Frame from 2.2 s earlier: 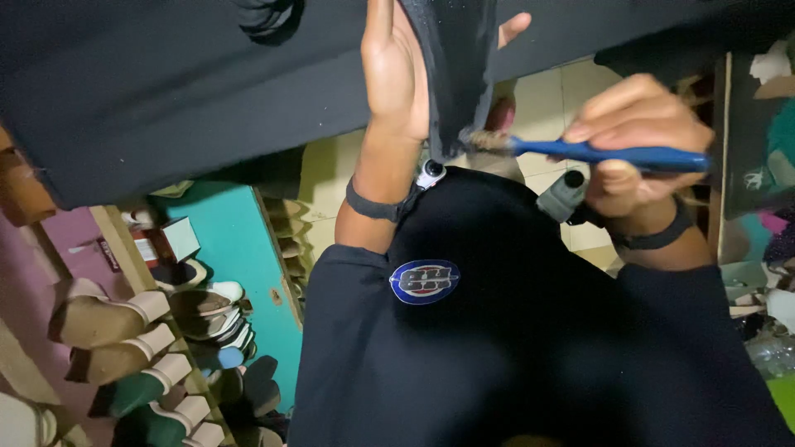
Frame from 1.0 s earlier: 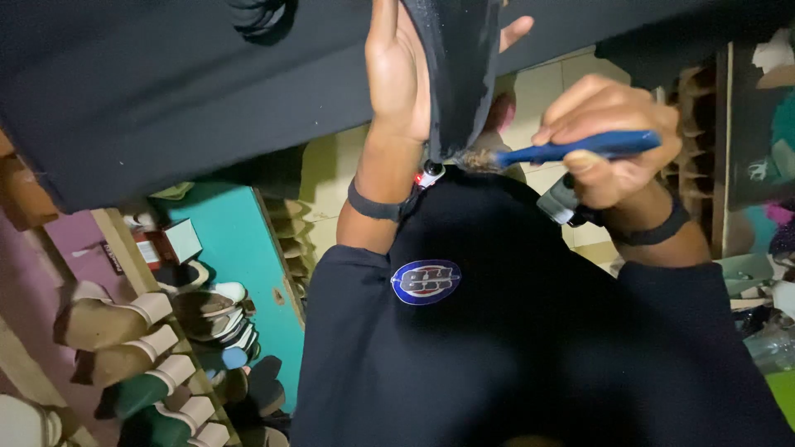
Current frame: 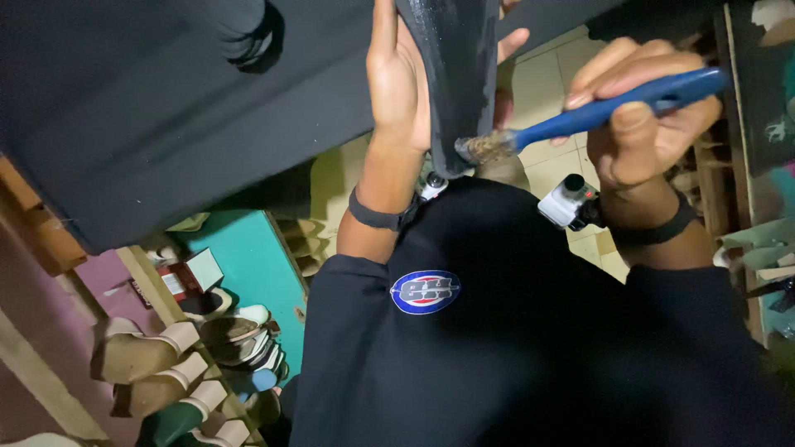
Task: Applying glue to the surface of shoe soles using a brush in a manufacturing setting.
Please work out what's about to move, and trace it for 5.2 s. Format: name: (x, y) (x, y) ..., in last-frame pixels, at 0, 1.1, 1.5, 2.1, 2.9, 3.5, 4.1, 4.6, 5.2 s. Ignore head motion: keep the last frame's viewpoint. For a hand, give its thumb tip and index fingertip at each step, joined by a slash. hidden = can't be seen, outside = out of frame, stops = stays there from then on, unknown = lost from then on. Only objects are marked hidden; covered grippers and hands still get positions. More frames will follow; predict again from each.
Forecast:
blue-handled glue brush: (590, 115) (590, 178) (607, 165) (590, 200) (658, 108) (642, 110) (637, 135) (617, 144) (620, 114)
dark gray shoe sole: (456, 47) (486, 37) (507, 34) (510, 34) (523, 46) (512, 48) (534, 57) (531, 64) (528, 64)
left hand: outside outside outside outside (460, 16)/(550, 50) (452, 20)/(538, 29) (476, 22)/(563, 50) (487, 26)/(556, 43) (485, 28)/(554, 64)
right hand: (605, 121)/(586, 104) (599, 202)/(597, 176) (619, 196)/(617, 167) (591, 209)/(597, 186) (641, 167)/(652, 128) (646, 162)/(658, 131) (641, 165)/(653, 136) (608, 171)/(622, 146) (626, 157)/(629, 126)

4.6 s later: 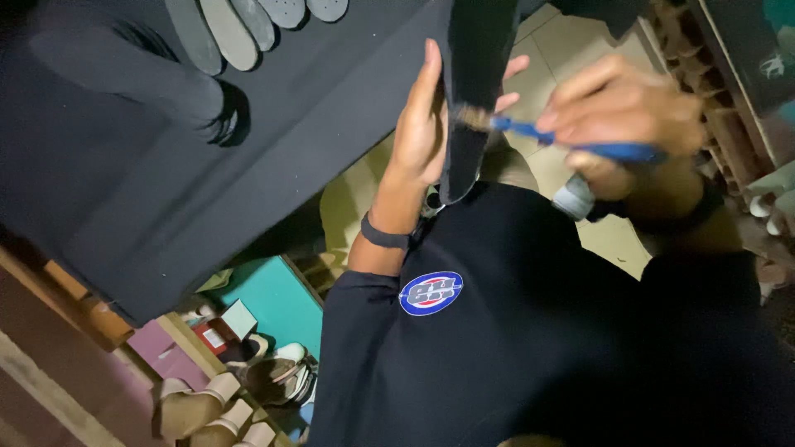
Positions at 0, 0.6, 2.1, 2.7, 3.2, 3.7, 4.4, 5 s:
blue-handled glue brush: (555, 138) (567, 101) (562, 49) (535, 97) (535, 90) (523, 94) outside outside
dark gray shoe sole: (476, 68) (470, 71) (456, 74) (451, 78) (447, 72) (450, 62) (445, 57) outside
left hand: (422, 47)/(496, 41) (418, 52)/(496, 65) (413, 58)/(480, 43) (402, 52)/(468, 42) (395, 49)/(461, 40) (394, 39)/(471, 23) (388, 41)/(458, 9) outside
right hand: (553, 165)/(561, 138) (572, 146)/(569, 114) (558, 119)/(563, 73) (534, 145)/(535, 104) (530, 123)/(535, 96) (525, 151)/(530, 117) outside outside

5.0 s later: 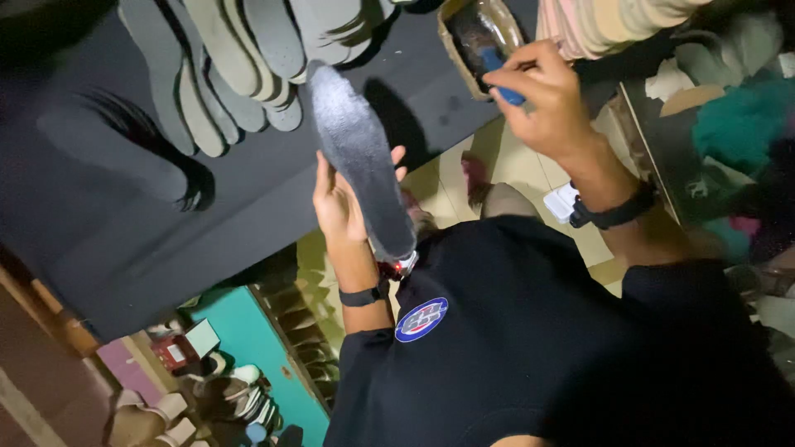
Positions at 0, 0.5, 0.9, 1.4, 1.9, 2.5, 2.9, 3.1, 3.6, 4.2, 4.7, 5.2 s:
blue-handled glue brush: (494, 68) (474, 70) (517, 135) stops
dark gray shoe sole: (361, 159) (382, 127) (520, 94) outside outside outside outside outside outside outside outside hidden
left hand: (318, 156)/(359, 131) (333, 119)/(378, 99) (472, 74)/(513, 69) outside outside outside outside outside outside outside outside outside
right hand: (498, 90)/(493, 76) (486, 87)/(486, 70) (577, 136)/(597, 109) outside outside outside outside outside outside outside outside outside

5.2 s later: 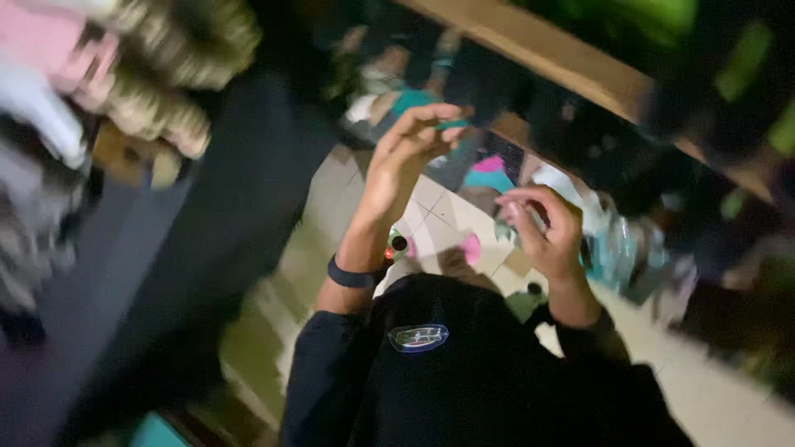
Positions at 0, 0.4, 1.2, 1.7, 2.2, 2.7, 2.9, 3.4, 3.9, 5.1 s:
blue-handled glue brush: (194, 244) (194, 244) (194, 244) (194, 244) (194, 244) (194, 244) (194, 244) (194, 244) (194, 244) (298, 228)
dark gray shoe sole: hidden hidden hidden outside outside outside outside outside (114, 419) (170, 368)
left hand: (426, 132)/(449, 112) (236, 266)/(244, 241) outside outside outside outside outside outside outside/(87, 385) (113, 399)/(166, 329)
right hand: (511, 206)/(507, 197) (373, 226)/(367, 219) outside outside outside outside outside outside (209, 372)/(182, 350) (270, 265)/(268, 256)

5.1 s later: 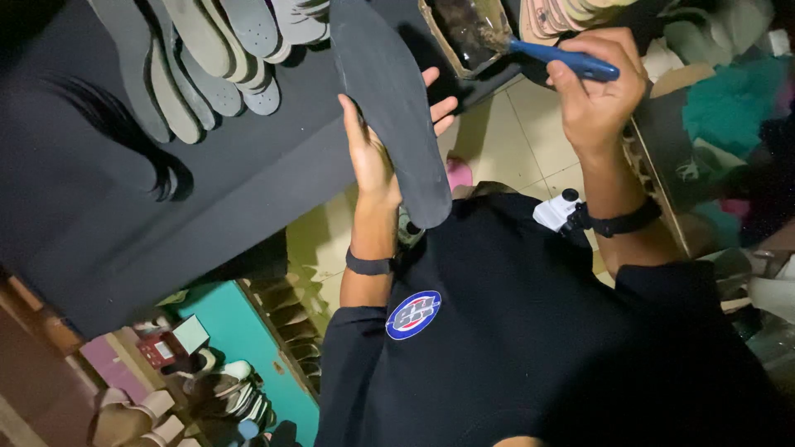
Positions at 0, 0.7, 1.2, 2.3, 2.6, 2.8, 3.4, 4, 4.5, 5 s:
blue-handled glue brush: (544, 53) (533, 51) (541, 52) (495, 155) (510, 67) (463, 103) (518, 67) (506, 149) (477, 178) (506, 93)
dark gray shoe sole: (393, 106) (403, 106) (402, 113) (404, 124) (414, 128) (414, 123) (414, 130) (407, 122) (403, 120) (427, 125)
left hand: (340, 99)/(412, 64) (349, 100)/(422, 64) (346, 101)/(421, 64) (355, 119)/(421, 81) (367, 122)/(429, 86) (364, 117)/(429, 96) (362, 123)/(433, 88) (354, 116)/(423, 74) (349, 113)/(412, 68) (373, 120)/(442, 83)
right hand: (551, 60)/(564, 47) (548, 64)/(554, 52) (551, 60)/(558, 46) (496, 171)/(495, 155) (502, 110)/(516, 80) (463, 149)/(474, 132) (511, 107)/(522, 89) (506, 166)/(507, 151) (476, 194)/(482, 185) (502, 133)/(521, 119)

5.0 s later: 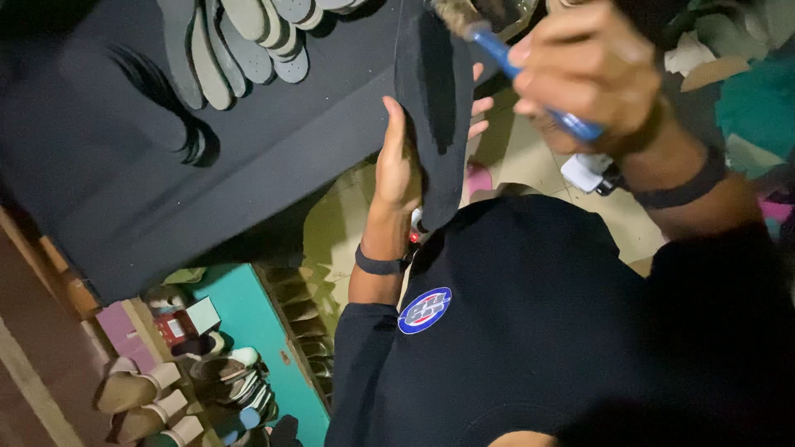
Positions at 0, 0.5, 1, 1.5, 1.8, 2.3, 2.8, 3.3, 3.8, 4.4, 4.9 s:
blue-handled glue brush: (515, 71) (536, 74) (489, 162) (490, 155) (524, 152) (525, 153) (526, 150) (494, 175) (543, 92) (532, 132) (528, 159)
dark gray shoe sole: (436, 106) (433, 109) (424, 106) (421, 100) (417, 100) (414, 91) (420, 81) (419, 88) (443, 100) (436, 98) (435, 98)
left hand: (382, 98)/(453, 64) (378, 98)/(460, 82) (370, 93)/(444, 69) (364, 84)/(432, 53) (358, 81)/(434, 48) (352, 73)/(428, 38) (355, 59)/(422, 22) (360, 63)/(426, 31) (392, 77)/(454, 48) (381, 72)/(453, 41) (382, 76)/(446, 42)
right hand: (508, 105)/(526, 88) (532, 116)/(543, 97) (487, 174)/(492, 162) (488, 174)/(497, 165) (524, 172)/(530, 158) (526, 172)/(531, 162) (525, 158)/(524, 143) (490, 192)/(494, 177) (538, 121)/(543, 99) (532, 145)/(534, 128) (531, 164)/(526, 153)

